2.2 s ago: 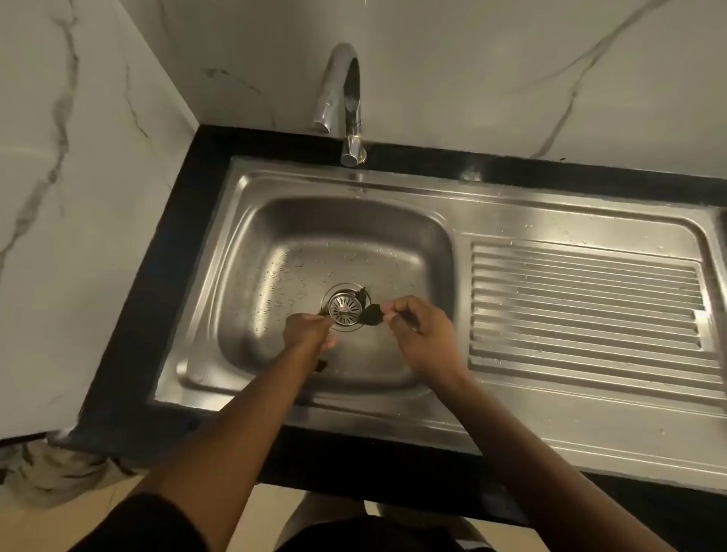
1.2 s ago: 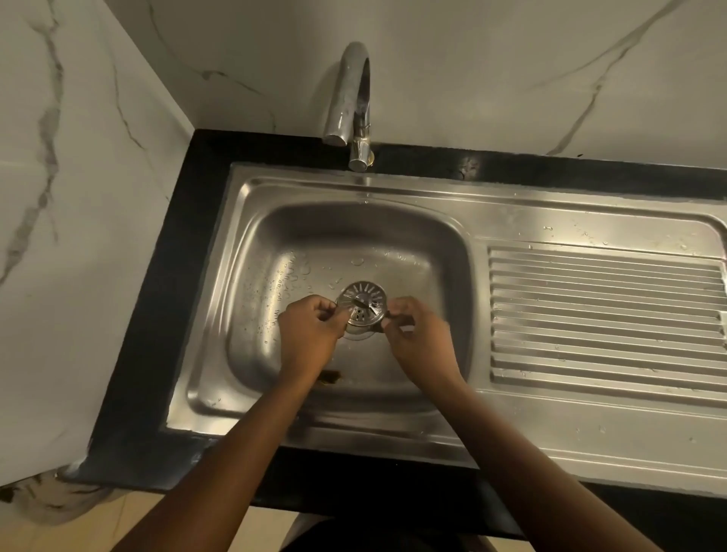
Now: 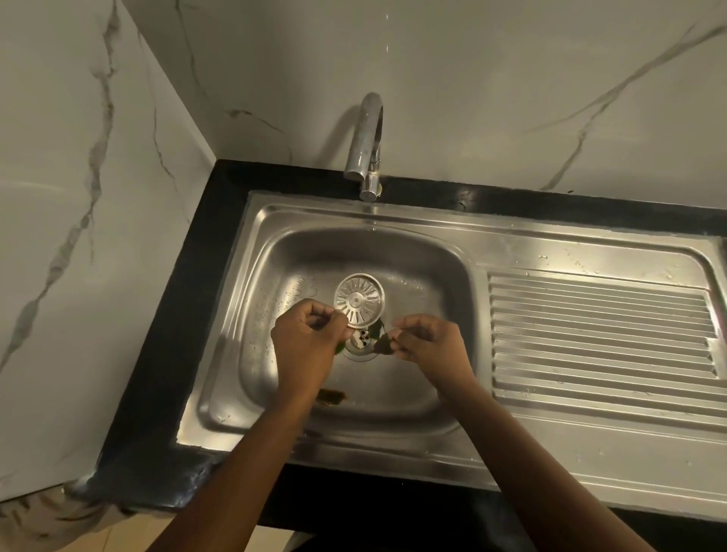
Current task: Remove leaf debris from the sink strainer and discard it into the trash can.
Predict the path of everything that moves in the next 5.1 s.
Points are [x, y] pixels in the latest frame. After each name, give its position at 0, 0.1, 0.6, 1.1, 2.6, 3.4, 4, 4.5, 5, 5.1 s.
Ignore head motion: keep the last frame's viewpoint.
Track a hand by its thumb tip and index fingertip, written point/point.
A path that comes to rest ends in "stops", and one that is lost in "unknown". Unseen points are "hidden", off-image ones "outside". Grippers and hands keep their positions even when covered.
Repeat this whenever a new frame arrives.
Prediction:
round metal sink strainer: [359, 299] [357, 297] [376, 294] [413, 259] [455, 197] stops
green leaf scraps: [382, 344] [382, 344] [382, 344] [382, 344] [382, 344] [379, 338] [370, 364] [385, 353] [397, 333] [402, 331]
green leaf scraps: [338, 347] [338, 347] hidden hidden [341, 333] [343, 359] [346, 370] [348, 379] [349, 363] [349, 359]
left hand: [341, 318]/[341, 318] [340, 315]/[337, 314] [358, 310]/[355, 310] [396, 270]/[393, 271] [347, 336]/[343, 317] [337, 360]/[344, 359] [338, 390]/[344, 380] [341, 369]/[344, 369] [366, 338]/[369, 330] [367, 335]/[370, 328]
right hand: [398, 334]/[395, 327] [404, 341]/[396, 335] [410, 356]/[409, 341] [440, 266]/[432, 270] [391, 308]/[381, 303] [393, 344]/[378, 337] [385, 367]/[381, 365] [391, 359]/[387, 355] [404, 339]/[405, 333] [410, 337]/[409, 330]

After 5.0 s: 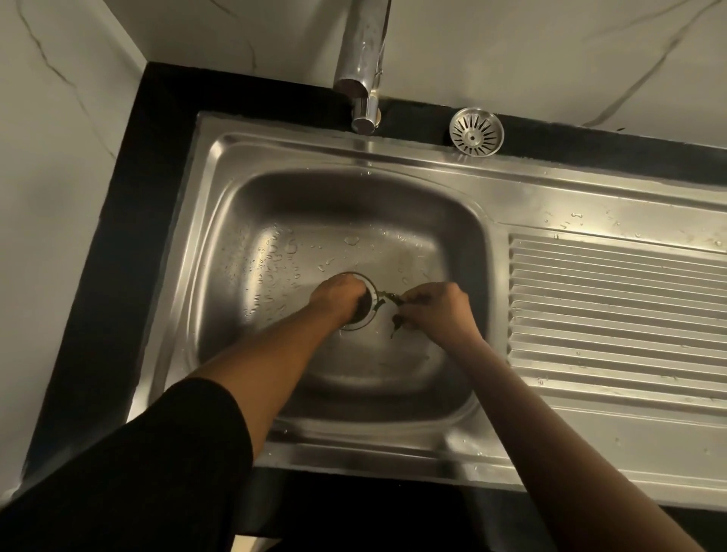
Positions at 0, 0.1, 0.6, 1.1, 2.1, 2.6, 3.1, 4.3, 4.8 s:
green leaf scraps: [394, 304] [400, 301] [379, 309] [372, 317] [351, 377] outside outside [190, 481] hidden
green leaf scraps: [336, 335] [337, 332] [338, 313] [334, 335] [304, 400] outside outside [184, 499] hidden
left hand: [356, 305]/[359, 295] [357, 301]/[360, 293] [330, 303]/[337, 297] [323, 327]/[331, 319] [300, 390]/[292, 379] outside outside [181, 517]/[173, 497] outside
right hand: [402, 311]/[403, 304] [409, 309]/[409, 300] [393, 322]/[381, 295] [388, 318]/[383, 318] [359, 383]/[352, 373] [207, 546]/[192, 545] outside [201, 465]/[196, 465] [163, 521]/[150, 515]

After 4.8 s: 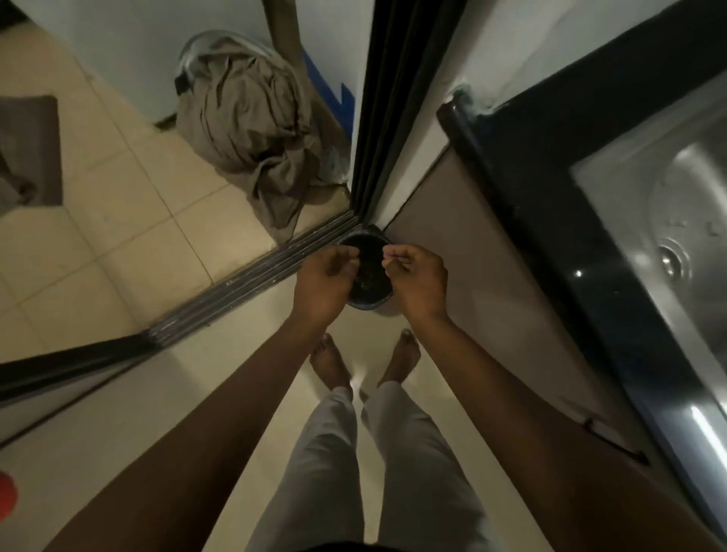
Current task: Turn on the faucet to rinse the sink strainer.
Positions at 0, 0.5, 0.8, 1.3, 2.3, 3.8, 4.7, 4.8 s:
left hand: [348, 265]/[354, 257] [491, 262]/[507, 255] outside outside outside outside outside outside
right hand: [392, 265]/[386, 251] [535, 300]/[545, 286] outside outside outside outside outside outside

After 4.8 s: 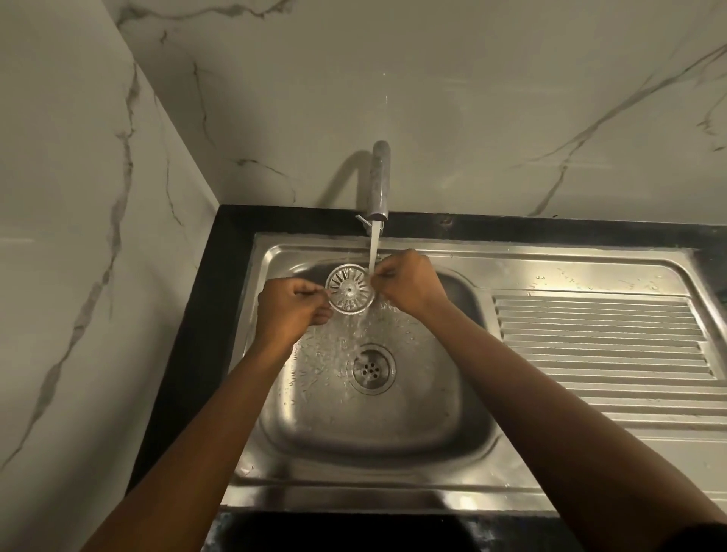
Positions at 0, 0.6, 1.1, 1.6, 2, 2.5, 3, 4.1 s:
round metal sink strainer: [350, 289] [385, 284] [354, 286] [386, 274] [373, 286] [363, 270] [371, 262] [407, 335]
left hand: [327, 295]/[327, 294] [358, 289]/[361, 290] [330, 296]/[330, 294] [365, 288]/[367, 287] [347, 291]/[348, 289] [346, 284]/[345, 283] [350, 267]/[350, 260] [353, 252]/[357, 219]
right hand: [377, 281]/[372, 285] [411, 271]/[408, 280] [381, 275]/[376, 272] [410, 257]/[406, 260] [403, 281]/[396, 282] [398, 262]/[388, 263] [398, 274]/[396, 270] [435, 332]/[426, 340]

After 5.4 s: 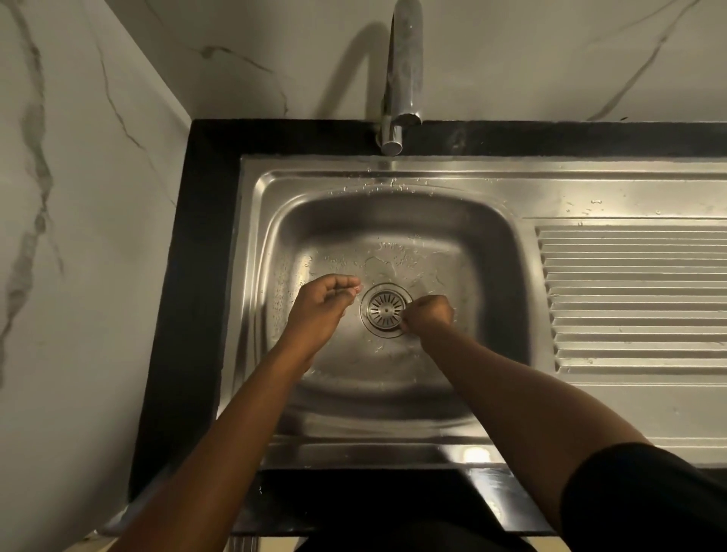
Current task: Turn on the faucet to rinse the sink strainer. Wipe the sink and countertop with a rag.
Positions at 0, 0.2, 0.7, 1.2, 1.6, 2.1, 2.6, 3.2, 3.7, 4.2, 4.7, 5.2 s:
left hand: [352, 290]/[360, 280] [353, 293]/[361, 282] [385, 296]/[396, 288] [577, 348]/[593, 339] outside outside outside outside outside outside outside outside
right hand: [411, 313]/[411, 312] [416, 313]/[414, 313] [434, 313]/[428, 309] [643, 391]/[631, 368] outside outside outside outside outside outside outside outside

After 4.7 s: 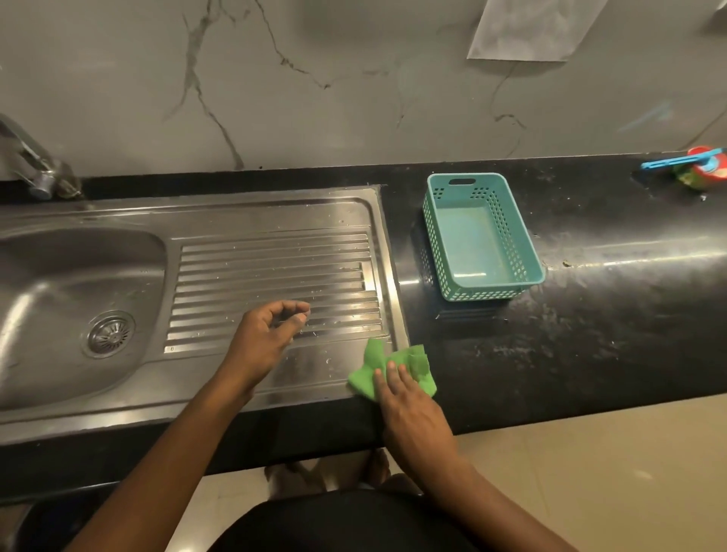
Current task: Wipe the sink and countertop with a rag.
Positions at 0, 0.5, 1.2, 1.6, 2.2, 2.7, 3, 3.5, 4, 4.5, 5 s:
green rag: [392, 369] [391, 298] [172, 379] [350, 361] [128, 391] [357, 365] [210, 395] [262, 356] [226, 332] [255, 322] [202, 325]
left hand: [299, 315]/[308, 305] [253, 327]/[263, 316] [145, 329]/[154, 320] [140, 327]/[150, 319] [117, 323]/[127, 313] [126, 320]/[137, 311] [127, 319]/[140, 310] [122, 309]/[132, 300] [112, 313]/[123, 305] [107, 309]/[119, 301] [103, 310]/[112, 302]
right hand: [389, 398]/[377, 356] [402, 335]/[397, 302] [124, 419]/[146, 388] [334, 375]/[342, 376] [96, 429]/[97, 413] [356, 405]/[356, 388] [197, 436]/[197, 432] [260, 389]/[265, 373] [218, 371]/[217, 357] [263, 350]/[263, 337] [187, 353]/[195, 359]

